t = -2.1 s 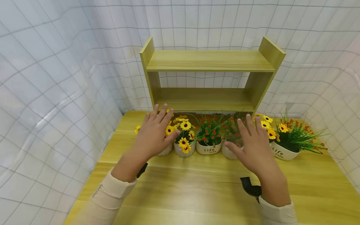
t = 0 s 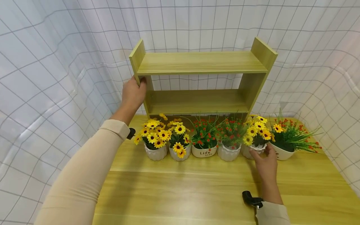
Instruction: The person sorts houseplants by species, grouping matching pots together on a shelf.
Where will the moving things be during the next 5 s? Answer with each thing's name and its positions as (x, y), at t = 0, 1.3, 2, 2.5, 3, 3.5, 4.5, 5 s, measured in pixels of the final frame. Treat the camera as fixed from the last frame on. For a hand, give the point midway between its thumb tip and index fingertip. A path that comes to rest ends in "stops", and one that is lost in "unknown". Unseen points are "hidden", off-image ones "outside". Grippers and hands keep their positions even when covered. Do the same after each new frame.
yellow flowers in white ribbed pot with twine: (255, 140) (257, 140) (269, 136) (279, 127) (281, 113) (284, 86) (264, 46) (253, 40)
right hand: (253, 145) (251, 143) (262, 142) (269, 130) (273, 117) (274, 93) (254, 55) (247, 47)

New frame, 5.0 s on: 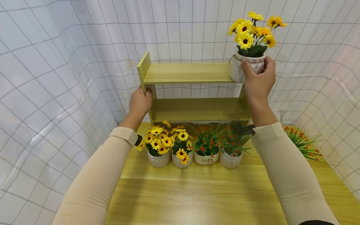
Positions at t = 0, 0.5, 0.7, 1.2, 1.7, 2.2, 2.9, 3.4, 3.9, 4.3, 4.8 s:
right hand: (245, 58) (243, 54) (243, 54) (246, 53) (249, 79) (232, 111) (208, 148) (191, 160) (180, 166) (175, 170) (181, 159)

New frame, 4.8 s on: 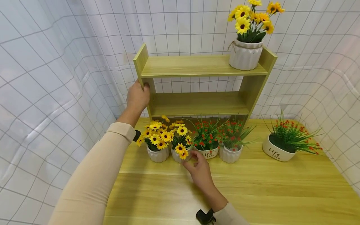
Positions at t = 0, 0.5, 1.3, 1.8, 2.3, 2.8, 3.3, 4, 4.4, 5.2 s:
yellow flowers in white ribbed pot: (182, 144) (182, 144) (181, 143) (181, 145) (181, 147) (181, 147) (181, 146) (188, 139) (202, 125) (228, 64)
red-flowered greenery in oval Life pot: (206, 142) (208, 139) (209, 136) (207, 138) stops
right hand: (180, 155) (184, 150) (182, 147) (181, 148) (181, 150) (180, 149) (178, 150) (185, 145) (199, 130) (224, 70)

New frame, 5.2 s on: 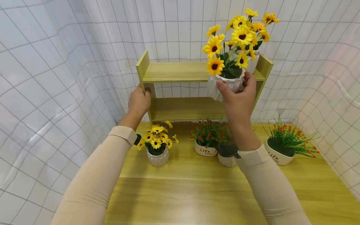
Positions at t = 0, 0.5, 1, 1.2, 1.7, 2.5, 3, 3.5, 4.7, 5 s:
yellow flowers in white ribbed pot: (227, 69) (213, 57) (208, 51) (207, 50) stops
right hand: (223, 76) (209, 62) (203, 56) (202, 55) (201, 54) (189, 113) (165, 147) (155, 154) (151, 148) (152, 148)

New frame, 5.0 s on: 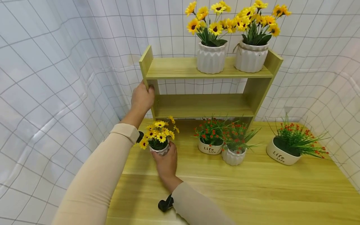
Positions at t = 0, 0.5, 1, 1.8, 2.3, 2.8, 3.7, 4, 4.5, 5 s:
yellow flowers in white ribbed pot: (159, 142) (162, 143) (171, 140) (190, 105) (188, 77) (176, 58) (172, 45) stops
right hand: (155, 146) (159, 148) (167, 144) (184, 112) (182, 85) (172, 64) (169, 49) (170, 48) (174, 55) (200, 91)

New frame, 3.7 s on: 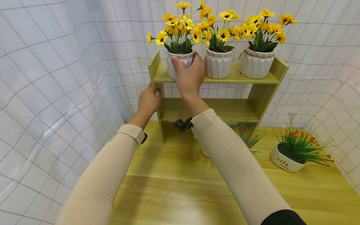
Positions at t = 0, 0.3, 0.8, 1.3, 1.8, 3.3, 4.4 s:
red-flowered grass in oval Life pot: (292, 153) (292, 153) (292, 153) (292, 153) (292, 153) (292, 153) (292, 144)
right hand: (177, 53) (178, 53) (182, 59) (207, 95) (239, 128) (293, 159) (285, 149)

